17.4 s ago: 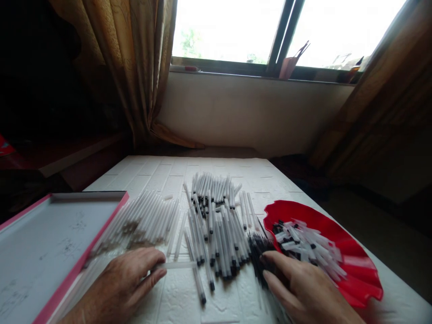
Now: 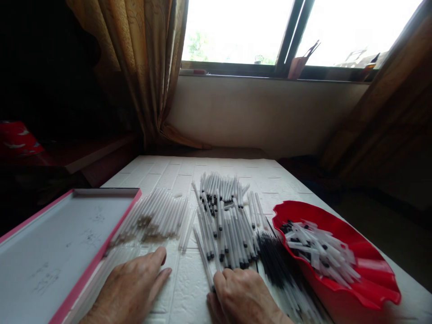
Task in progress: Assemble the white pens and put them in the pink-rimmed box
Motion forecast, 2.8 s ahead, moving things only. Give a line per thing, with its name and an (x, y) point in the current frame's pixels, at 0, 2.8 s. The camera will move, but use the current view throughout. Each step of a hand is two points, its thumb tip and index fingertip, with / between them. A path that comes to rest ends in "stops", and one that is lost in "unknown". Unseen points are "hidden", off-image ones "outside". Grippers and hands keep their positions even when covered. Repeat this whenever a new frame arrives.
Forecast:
white pen with black end: (205, 262) (208, 274)
right hand: (220, 290)/(220, 295) (240, 271)/(236, 275)

